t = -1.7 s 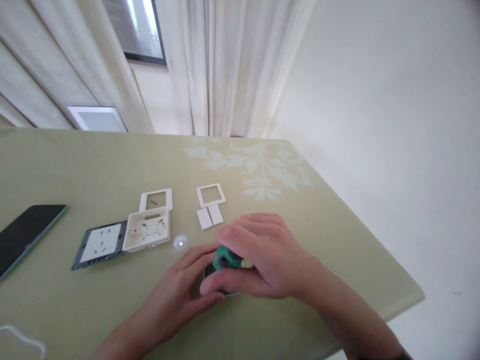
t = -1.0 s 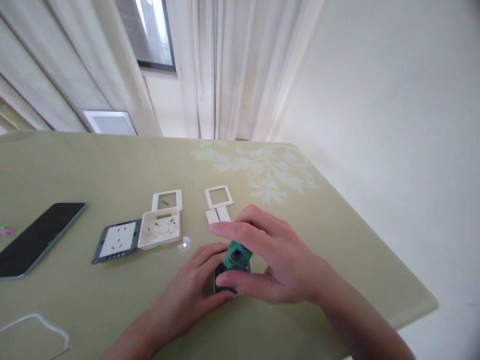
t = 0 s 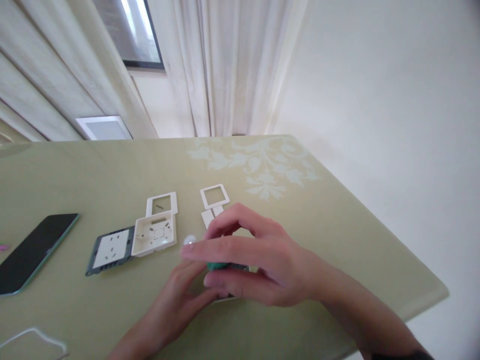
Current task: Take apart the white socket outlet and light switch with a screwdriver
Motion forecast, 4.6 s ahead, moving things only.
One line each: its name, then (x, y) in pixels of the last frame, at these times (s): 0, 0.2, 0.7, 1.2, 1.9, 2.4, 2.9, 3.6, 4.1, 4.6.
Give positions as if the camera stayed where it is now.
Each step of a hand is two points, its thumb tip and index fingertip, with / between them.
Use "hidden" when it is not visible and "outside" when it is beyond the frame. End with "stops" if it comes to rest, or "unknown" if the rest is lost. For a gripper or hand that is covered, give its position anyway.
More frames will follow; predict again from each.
green-handled screwdriver: (217, 265) (216, 254) (229, 257) (222, 256) (230, 263) (227, 255) (216, 250) (261, 215) (255, 213) (280, 209)
dark gray switch module: (231, 277) (231, 277) (231, 277) (231, 277) (231, 277) (231, 277) (231, 277) (231, 277) (231, 282) (207, 268)
left hand: (222, 277)/(224, 263) (214, 270)/(227, 268) (217, 269)/(226, 264) (213, 271)/(222, 266) (219, 273)/(228, 261) (216, 270)/(225, 268) (226, 268)/(223, 274) (227, 288)/(234, 254) (222, 298)/(233, 258) (205, 273)/(215, 243)
right hand: (210, 282)/(183, 262) (219, 266)/(178, 239) (204, 280)/(182, 220) (202, 278)/(178, 224) (204, 287)/(179, 227) (204, 282)/(181, 221) (198, 280)/(179, 219) (238, 236)/(239, 172) (233, 233)/(234, 171) (263, 222)/(244, 190)

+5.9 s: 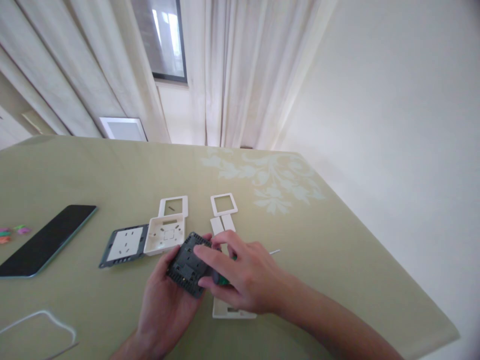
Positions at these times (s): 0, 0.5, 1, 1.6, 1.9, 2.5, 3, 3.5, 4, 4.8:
green-handled screwdriver: (227, 277) (227, 275) (229, 267) (234, 273) (234, 268) (237, 279) (237, 274) (235, 263) (241, 263) (259, 237)
dark gray switch module: (192, 264) (192, 266) (192, 267) (195, 270) (191, 266) (193, 270) (193, 269) (199, 250) (205, 244) (227, 217)
left hand: (185, 252)/(202, 233) (185, 252)/(198, 234) (185, 252)/(198, 235) (190, 252)/(202, 236) (185, 253)/(202, 236) (178, 246)/(209, 239) (184, 249)/(213, 243) (185, 239)/(202, 235) (217, 259)/(213, 257) (212, 315)/(214, 331)
right hand: (199, 286)/(196, 252) (198, 285)/(198, 250) (201, 281)/(203, 251) (201, 290)/(202, 254) (201, 285)/(190, 269) (199, 299)/(196, 287) (199, 287)/(191, 273) (221, 254)/(210, 245) (225, 256)/(221, 241) (241, 226)/(241, 221)

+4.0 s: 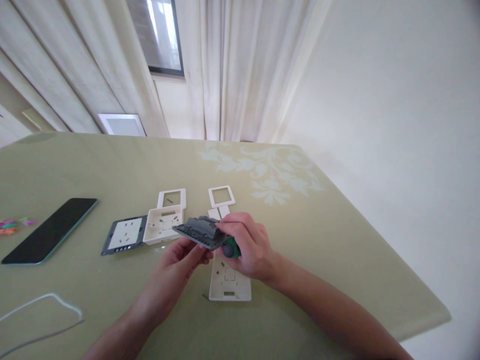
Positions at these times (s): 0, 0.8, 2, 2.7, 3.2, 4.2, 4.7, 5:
green-handled screwdriver: (234, 248) (252, 223) (263, 193) (285, 180) (289, 195) (255, 235) (254, 231) (254, 231)
dark gray switch module: (201, 232) (221, 206) (250, 202) (245, 206) (240, 211) stops
white switch back box: (230, 278) (230, 278) (230, 278) (271, 235) (267, 210) (267, 201) stops
white socket back box: (163, 224) (163, 224) (163, 224) (163, 224) (163, 224) (204, 269) (212, 276) (212, 276)
white socket panel with gray rim: (125, 234) (125, 234) (125, 234) (125, 234) (125, 234) (125, 234) (132, 232) (148, 235)
switch mounting screw: (205, 297) (207, 298) hidden hidden hidden (218, 198) stops
left hand: (212, 245)/(209, 245) (209, 298)/(211, 312) unknown
right hand: (219, 241)/(215, 227) (235, 213)/(234, 208) (255, 198)/(259, 196) (273, 179)/(275, 181) (268, 188)/(279, 196) (238, 239)/(248, 256) (240, 231)/(248, 248) (237, 229)/(249, 246)

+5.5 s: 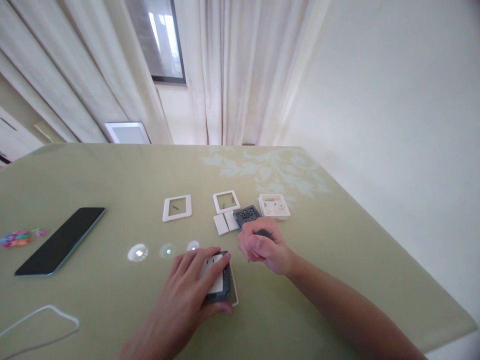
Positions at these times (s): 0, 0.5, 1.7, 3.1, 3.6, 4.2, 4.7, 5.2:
green-handled screwdriver: (262, 238) (261, 236) (259, 241) (267, 236) (279, 250) (280, 243) (277, 239) (280, 243)
white socket panel with gray rim: (212, 277) (218, 287) (217, 285) (222, 280) (222, 279) (224, 281) stops
left hand: (229, 297)/(229, 257) (230, 309)/(232, 262) (218, 307)/(229, 258) (219, 300)/(227, 259) (219, 293)/(227, 257) (222, 299)/(227, 258) (222, 306)/(227, 257) (222, 306)/(219, 262)
right hand: (245, 239)/(256, 256) (243, 238)/(254, 255) (238, 247)/(250, 260) (254, 233)/(264, 255) (271, 252)/(278, 277) (273, 241)/(277, 268) (267, 225)/(274, 256) (276, 241)/(279, 265)

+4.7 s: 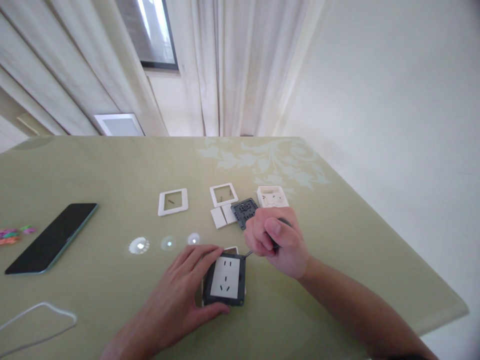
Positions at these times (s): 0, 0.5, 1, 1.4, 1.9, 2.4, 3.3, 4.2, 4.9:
green-handled screwdriver: (275, 234) (279, 238) (274, 238) (266, 240) (267, 237) (266, 242) (276, 233) (270, 228) (269, 236)
socket mounting screw: (171, 201) (171, 201) (171, 201) (171, 201) (171, 201) (171, 201) hidden (203, 269) (205, 275)
left hand: (221, 297)/(225, 250) (221, 298)/(217, 256) (221, 295)/(214, 258) (223, 297)/(221, 254) (220, 293)/(221, 253) (221, 289)/(220, 252) (174, 204)/(179, 207) (199, 265)/(198, 267) (203, 270)/(211, 273)
right hand: (264, 220)/(272, 251) (274, 237)/(277, 260) (263, 234)/(267, 260) (244, 236)/(254, 260) (251, 232)/(257, 259) (249, 237)/(255, 264) (257, 222)/(263, 250) (251, 217)/(259, 245) (250, 225)/(260, 254)

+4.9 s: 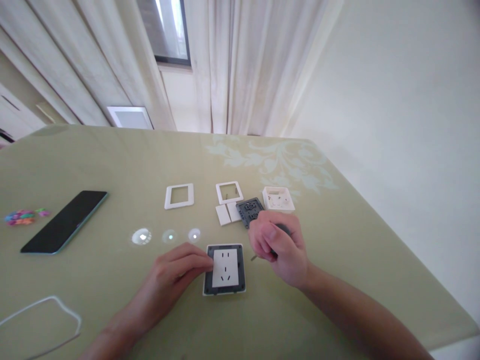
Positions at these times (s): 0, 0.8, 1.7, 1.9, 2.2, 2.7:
green-handled screwdriver: (278, 235) (280, 242) (283, 252) (284, 251) (281, 248) (294, 249)
left hand: (206, 264)/(215, 268) (209, 272)/(218, 276) (207, 291)/(215, 248) (209, 289)/(215, 245) (206, 288)/(213, 244) (207, 288)/(216, 242)
right hand: (260, 222)/(267, 253) (258, 235)/(268, 262) (264, 247)/(271, 277) (263, 246)/(270, 276) (260, 245)/(268, 274) (301, 216)/(291, 262)

